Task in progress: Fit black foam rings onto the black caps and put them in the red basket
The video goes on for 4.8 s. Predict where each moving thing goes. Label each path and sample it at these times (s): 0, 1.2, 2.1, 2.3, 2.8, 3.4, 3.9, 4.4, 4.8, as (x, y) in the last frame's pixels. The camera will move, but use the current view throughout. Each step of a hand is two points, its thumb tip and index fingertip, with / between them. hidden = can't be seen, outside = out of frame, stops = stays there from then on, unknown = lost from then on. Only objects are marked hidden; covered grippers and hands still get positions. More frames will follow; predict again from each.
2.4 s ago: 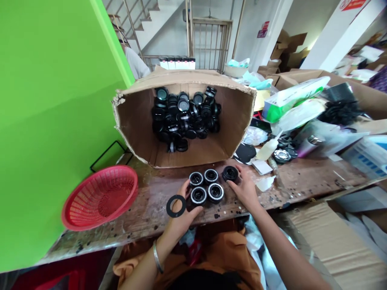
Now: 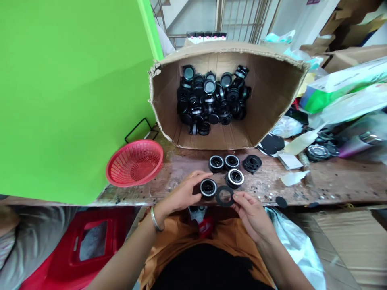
black foam ring: (225, 196) (207, 189) stops
left hand: (201, 196)/(215, 177) (199, 189)/(199, 192) stops
right hand: (235, 194)/(235, 198) (213, 184)/(215, 184) stops

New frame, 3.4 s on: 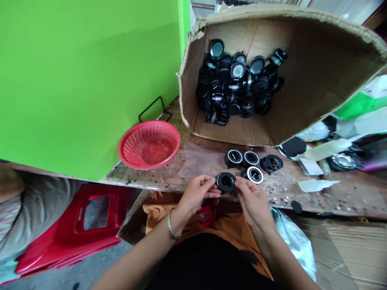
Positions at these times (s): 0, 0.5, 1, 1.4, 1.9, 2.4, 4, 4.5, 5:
black cap with silver rim: (226, 184) (226, 184) (226, 184) (226, 184) (225, 183) (224, 183) (163, 143) stops
black cap with silver rim: (254, 175) (254, 175) (254, 175) (254, 175) (254, 175) (254, 175) (254, 175) (243, 170) (230, 168)
black cap with silver rim: (251, 159) (251, 159) (251, 159) (251, 159) (251, 159) (251, 159) (251, 159) (242, 154) (224, 151)
black cap with silver rim: (234, 158) (234, 158) (234, 158) (234, 158) (234, 158) (234, 158) (234, 158) (226, 151) (202, 151)
all-black cap: (272, 163) (272, 163) (272, 163) (272, 163) (272, 163) (272, 163) (272, 163) (254, 155) (238, 153)
right hand: (235, 180)/(235, 179) (234, 179)/(235, 179) (234, 179)/(235, 179) (233, 179)/(234, 178) (233, 180)/(234, 182) (233, 181)/(236, 187) (280, 173)/(284, 165) (259, 151)/(253, 146) (288, 147)/(283, 144)

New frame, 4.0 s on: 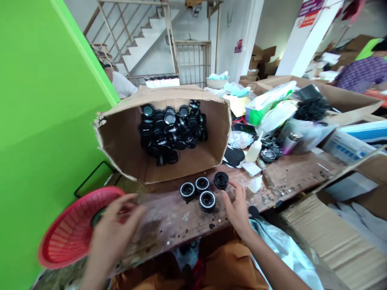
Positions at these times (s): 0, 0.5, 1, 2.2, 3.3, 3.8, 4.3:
black cap with silver rim: (207, 201) (203, 201) (189, 206) stops
black cap with silver rim: (202, 185) (193, 187) (175, 193) hidden hidden (175, 197) (175, 197)
black cap with silver rim: (187, 191) (179, 191) (153, 203) (157, 206) stops
all-black cap: (221, 180) (206, 182) (188, 188) (192, 188) (189, 163) stops
foam ring backing strip: (233, 158) (233, 158) (232, 155) (229, 173) (221, 184) (191, 222) (179, 219)
right hand: (225, 191)/(227, 182) (205, 178)/(201, 175) (228, 163)/(226, 161) (221, 196)/(220, 197) (226, 199)/(230, 197) (205, 218)/(202, 216) (193, 226)/(192, 231)

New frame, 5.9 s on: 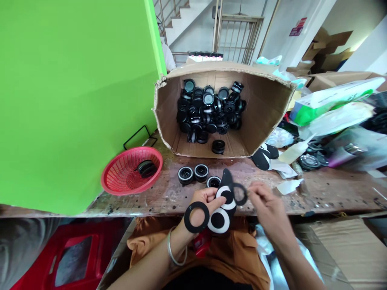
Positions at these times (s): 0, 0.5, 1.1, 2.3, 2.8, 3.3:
black foam ring: (197, 217) (191, 225) (198, 227) (216, 225) (214, 228) hidden
black foam ring: (238, 193) (199, 195) (207, 196) (225, 199) (221, 196) hidden
black foam ring: hidden (228, 186) (229, 200) (301, 206) outside (243, 223)
foam ring backing strip: (223, 205) (221, 208) (230, 225) (253, 232) outside hidden
left hand: (229, 200)/(228, 198) (222, 198)/(221, 190) (228, 204)/(228, 203) (251, 213)/(244, 209) (249, 203)/(240, 194) unknown
right hand: (250, 191)/(248, 199) (232, 201)/(230, 186) (235, 206)/(231, 202) (300, 209)/(291, 211) outside (264, 223)/(256, 220)

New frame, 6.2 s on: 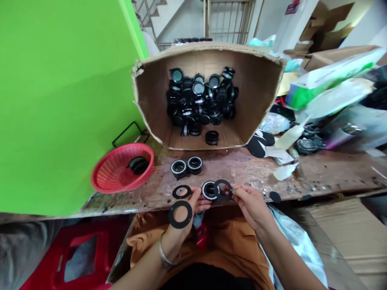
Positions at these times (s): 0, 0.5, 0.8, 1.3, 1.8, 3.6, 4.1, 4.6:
black cap with silver rim: (209, 190) (209, 190) (209, 190) (209, 190) (210, 194) (116, 172) stops
black cap with silver rim: (195, 165) (195, 165) (195, 165) (195, 165) (195, 165) (195, 165) (213, 175) (207, 180)
black foam ring: (180, 214) (180, 216) (180, 216) (180, 216) (181, 216) (158, 205) (167, 212) (177, 219)
black foam ring: (181, 192) (182, 192) (182, 193) (182, 193) (182, 192) (158, 174) (207, 174) (195, 191)
black foam ring: (223, 190) (211, 192) (211, 192) (211, 193) (211, 192) hidden hidden hidden
left hand: (206, 187)/(201, 190) (203, 191)/(201, 193) (202, 190)/(201, 194) (203, 191)/(201, 193) (204, 191)/(200, 192) (171, 174)/(169, 172) (208, 180)/(210, 177) (211, 213)/(212, 193)
right hand: (231, 189)/(231, 192) (219, 190)/(220, 191) stops

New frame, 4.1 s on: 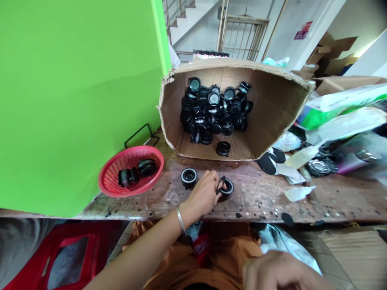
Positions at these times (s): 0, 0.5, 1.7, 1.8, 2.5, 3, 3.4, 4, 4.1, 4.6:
black cap with silver rim: (226, 188) (225, 194) (221, 191) (223, 193) (222, 195) stops
black foam ring: (180, 224) (192, 233) (199, 210) (200, 221) (196, 237) (192, 215) (190, 213) (190, 214) (191, 213) (195, 209)
black foam ring: (220, 185) (211, 204) (252, 204) (250, 206) (236, 206) (223, 194) stops
left hand: (221, 192)/(222, 189) (229, 231)/(229, 208) (222, 200)/(230, 181) (227, 202)/(227, 186) (231, 213)/(223, 203) (216, 193)/(212, 196) (216, 193)/(213, 197) (216, 192)/(213, 196) (216, 193)/(212, 196) (218, 190)/(216, 189)

